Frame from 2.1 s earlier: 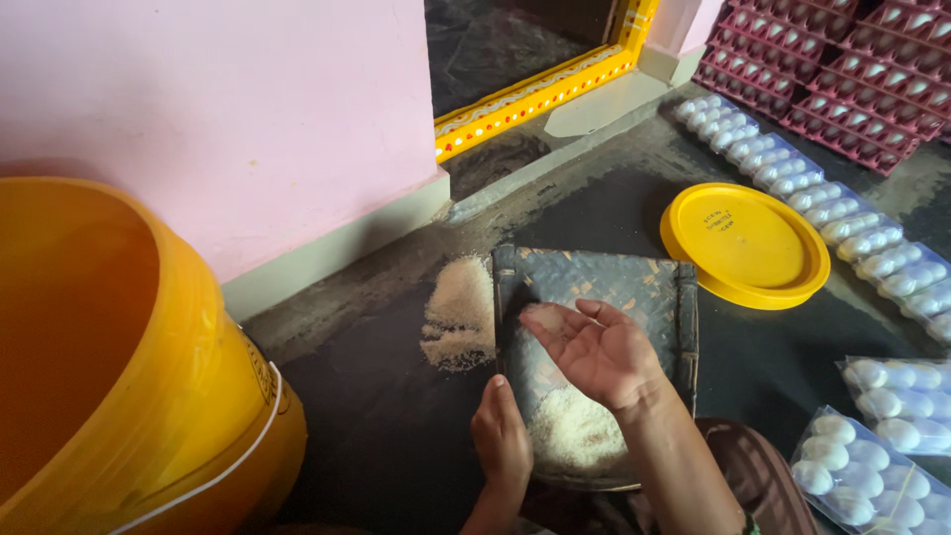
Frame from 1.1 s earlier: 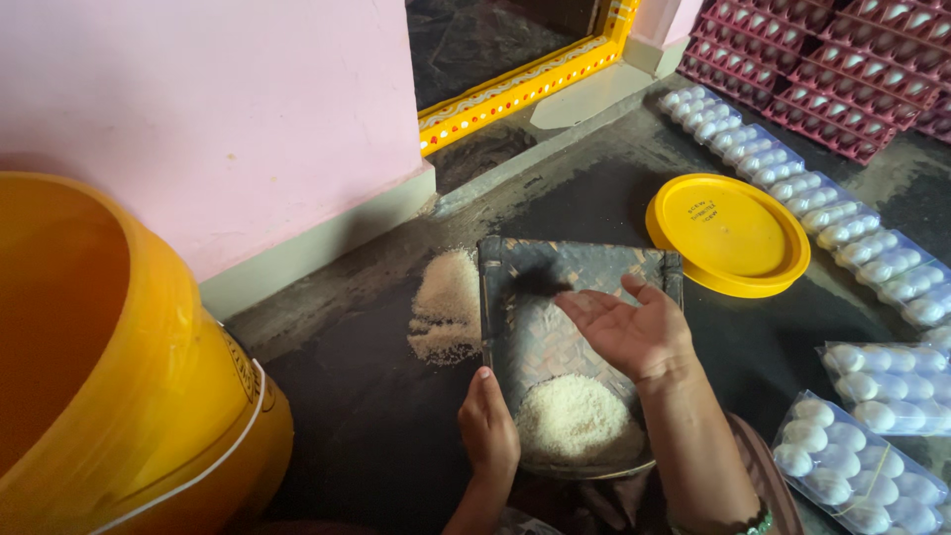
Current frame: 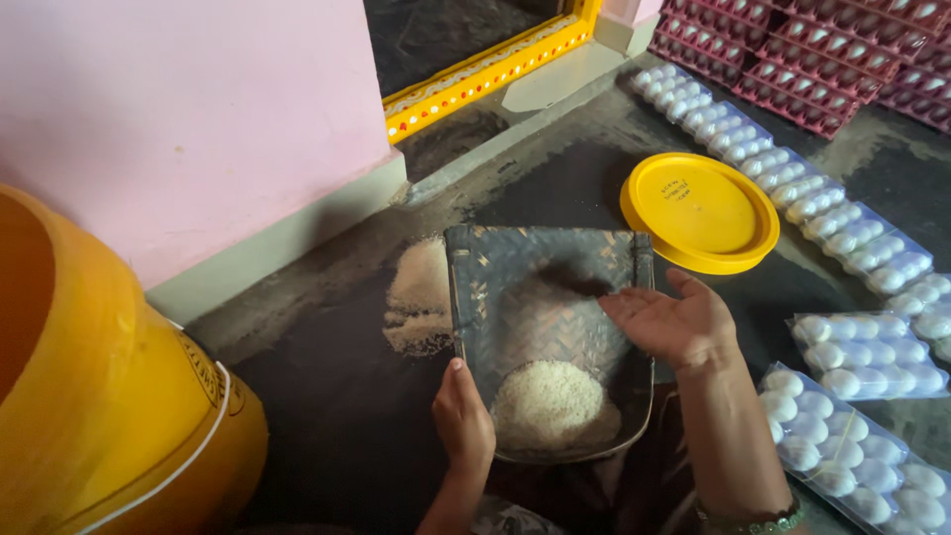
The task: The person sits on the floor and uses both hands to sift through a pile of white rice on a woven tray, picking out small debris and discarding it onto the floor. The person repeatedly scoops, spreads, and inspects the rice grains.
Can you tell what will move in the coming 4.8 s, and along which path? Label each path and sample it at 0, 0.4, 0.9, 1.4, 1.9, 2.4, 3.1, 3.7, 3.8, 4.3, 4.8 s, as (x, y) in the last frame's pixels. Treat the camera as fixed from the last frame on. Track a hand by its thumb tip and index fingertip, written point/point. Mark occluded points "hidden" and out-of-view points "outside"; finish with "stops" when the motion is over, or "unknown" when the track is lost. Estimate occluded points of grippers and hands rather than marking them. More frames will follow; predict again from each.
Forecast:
woven winnowing tray: (553, 336) (553, 335) (566, 330) (567, 331) (565, 332) (563, 333) (560, 334) (530, 349) (522, 357) stops
pile of white rice: (551, 404) (551, 404) (551, 404) (551, 404) (551, 404) (541, 411) (542, 414) (520, 424) (513, 429) (525, 440) (533, 438)
left hand: (456, 364)/(475, 372) (455, 362)/(474, 367) (465, 360)/(484, 381) (466, 358)/(483, 375) (464, 362)/(486, 372) (463, 364)/(482, 375) (463, 365)/(480, 382) (461, 361)/(458, 372) (449, 361)/(453, 381) stops
right hand: (671, 276)/(620, 295) (608, 290)/(567, 291) (532, 303)/(508, 265) (541, 314)/(548, 269) (607, 359)/(598, 325) (545, 407)/(544, 373) (525, 415)/(531, 403) (512, 423)/(532, 430) (508, 422)/(529, 432) (512, 397)/(527, 411) (550, 350)/(554, 388)

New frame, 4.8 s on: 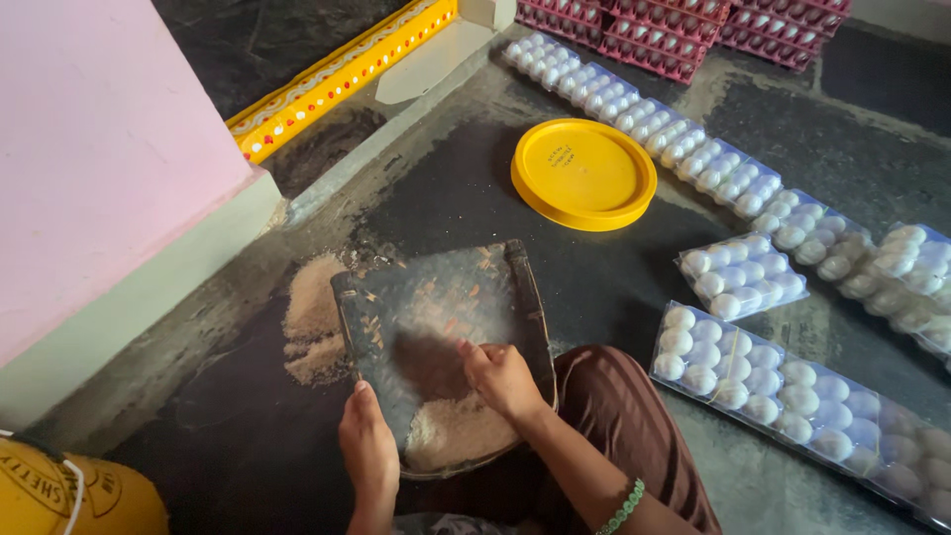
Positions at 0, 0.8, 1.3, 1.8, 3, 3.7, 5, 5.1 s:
woven winnowing tray: (447, 352) (454, 355) (483, 336) (483, 333) (480, 338) (478, 336) (485, 326) (485, 325)
pile of white rice: (459, 432) (470, 434) (479, 410) (475, 411) (473, 414) (471, 413) (465, 406) (464, 408)
left hand: (361, 383)/(378, 393) (439, 477)/(373, 435) (461, 492)/(434, 414) (458, 467)/(441, 430) (450, 466)/(441, 433) (453, 465)/(440, 432) (400, 425)/(390, 406) (412, 416)/(414, 395)
right hand: (462, 341)/(473, 378) (495, 333)/(503, 370) (508, 322)/(523, 357) (519, 316)/(524, 346) (559, 306)/(515, 340) (561, 303)/(542, 359) (452, 441)/(432, 396) (452, 441)/(432, 396)

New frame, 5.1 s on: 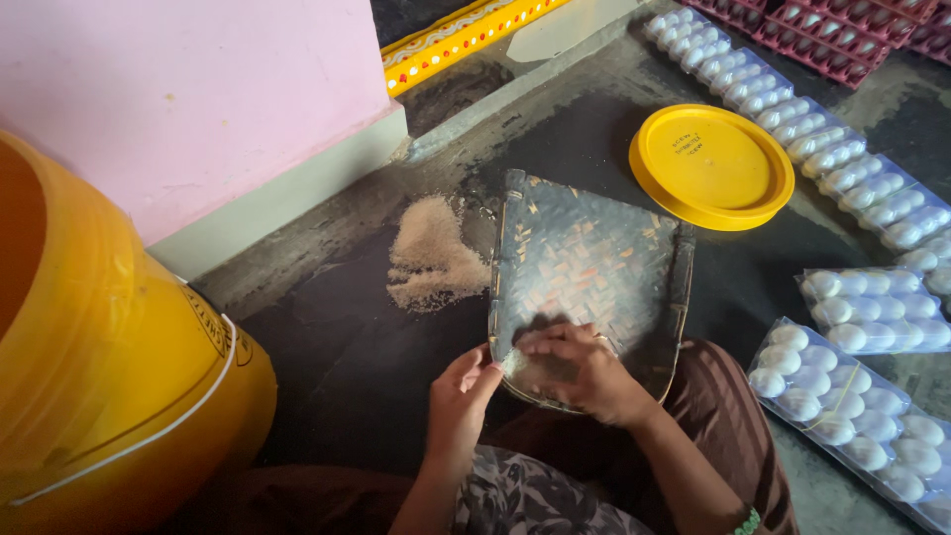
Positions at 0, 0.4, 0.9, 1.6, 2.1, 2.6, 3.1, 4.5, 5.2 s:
pile of white rice: (550, 367) (549, 372) (548, 379) (555, 379) (575, 377) stops
left hand: (499, 362)/(500, 345) (510, 378)/(500, 361) (513, 384)/(497, 343) (514, 380)/(501, 337) (519, 375)/(505, 332) (519, 376)/(506, 335) (521, 375)/(508, 332) (514, 376)/(502, 338) (511, 379)/(498, 339)
right hand: (533, 395)/(522, 348) (541, 397)/(530, 373) (547, 384)/(541, 371) (597, 322)/(553, 317) (601, 217)/(542, 240) (594, 197)/(537, 231) (605, 188)/(536, 218) (658, 229)/(653, 216) (664, 270)/(658, 257)

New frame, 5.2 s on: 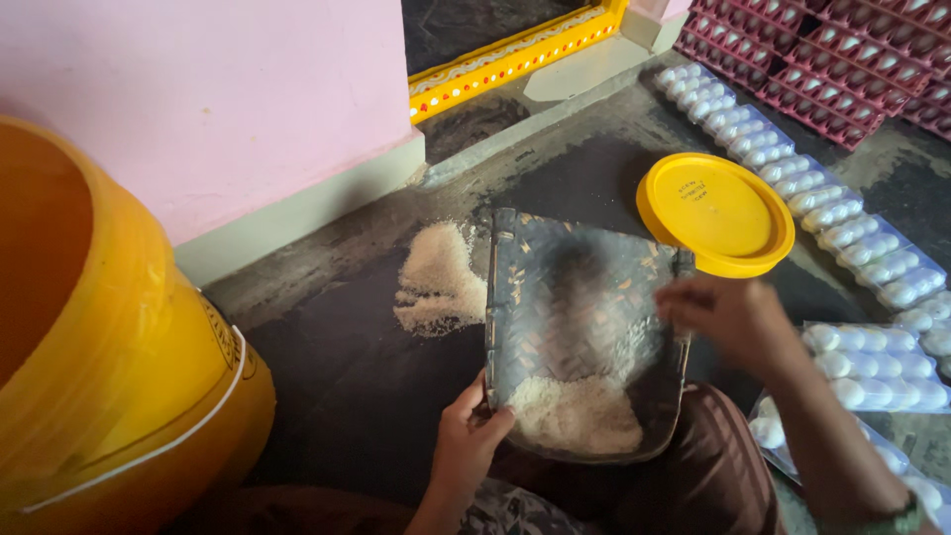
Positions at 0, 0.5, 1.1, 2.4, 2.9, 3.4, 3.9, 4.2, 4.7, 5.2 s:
woven winnowing tray: (587, 337) (599, 335) (609, 336) (602, 333) (597, 337) (616, 384) (615, 392) (617, 392) (614, 391) (619, 400)
pile of white rice: (574, 415) (570, 411) (569, 412) (570, 414) (571, 418) (559, 456) (579, 428) (580, 429) (575, 428) (591, 422)
left hand: (510, 410)/(499, 369) (515, 414)/(505, 370) (518, 412)/(507, 365) (515, 411)/(505, 365) (515, 413)/(507, 365) (506, 422)/(506, 369) (503, 430)/(504, 371) (511, 432)/(505, 376) (515, 427)/(506, 371) (518, 436)/(509, 383)
right hand: (668, 313)/(662, 300) (580, 354)/(585, 309) (591, 332)/(618, 286) (624, 470)/(589, 449) (602, 475)/(579, 447) (582, 476)/(559, 449) (616, 397)/(606, 384) (579, 534)/(548, 492) (558, 422)/(552, 401) outside/(625, 533)

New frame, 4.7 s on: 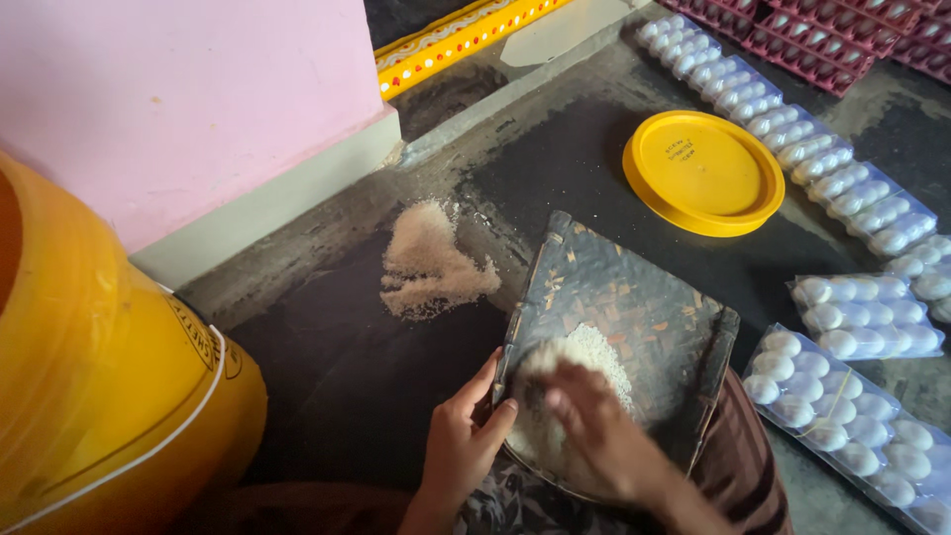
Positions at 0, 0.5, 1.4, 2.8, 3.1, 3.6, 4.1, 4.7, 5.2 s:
pile of white rice: (572, 401) (589, 393) (594, 385) (597, 385) (595, 388) (587, 398) (595, 389) (598, 376) (598, 366)
right hand: (554, 396)/(547, 375) (638, 510)/(626, 497) (572, 514)/(551, 470) (629, 468)/(591, 421) (635, 442)/(605, 407) (635, 352)/(584, 352) (622, 415)/(567, 475) (576, 511)/(531, 448) (562, 499)/(529, 413)

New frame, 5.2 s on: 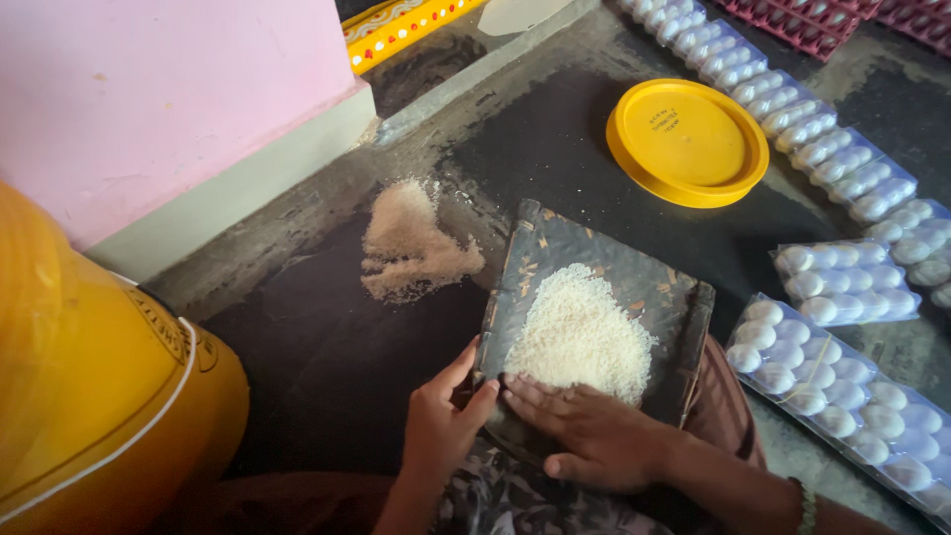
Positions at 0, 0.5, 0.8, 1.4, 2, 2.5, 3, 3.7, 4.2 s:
left hand: (491, 385)/(478, 335) (488, 388)/(477, 338) (490, 387)/(478, 336) (491, 387)/(479, 338) (490, 388)/(476, 339) (491, 387)/(479, 340) (482, 383)/(474, 342) (489, 389)/(464, 349) (492, 396)/(460, 353)
right hand: (547, 472)/(514, 390) (532, 423)/(513, 333) (531, 383)/(521, 300) (553, 339)/(550, 263) (607, 345)/(608, 279) (681, 341)/(639, 287) (555, 405)/(542, 392) (547, 389)/(542, 381) (546, 385)/(541, 378)

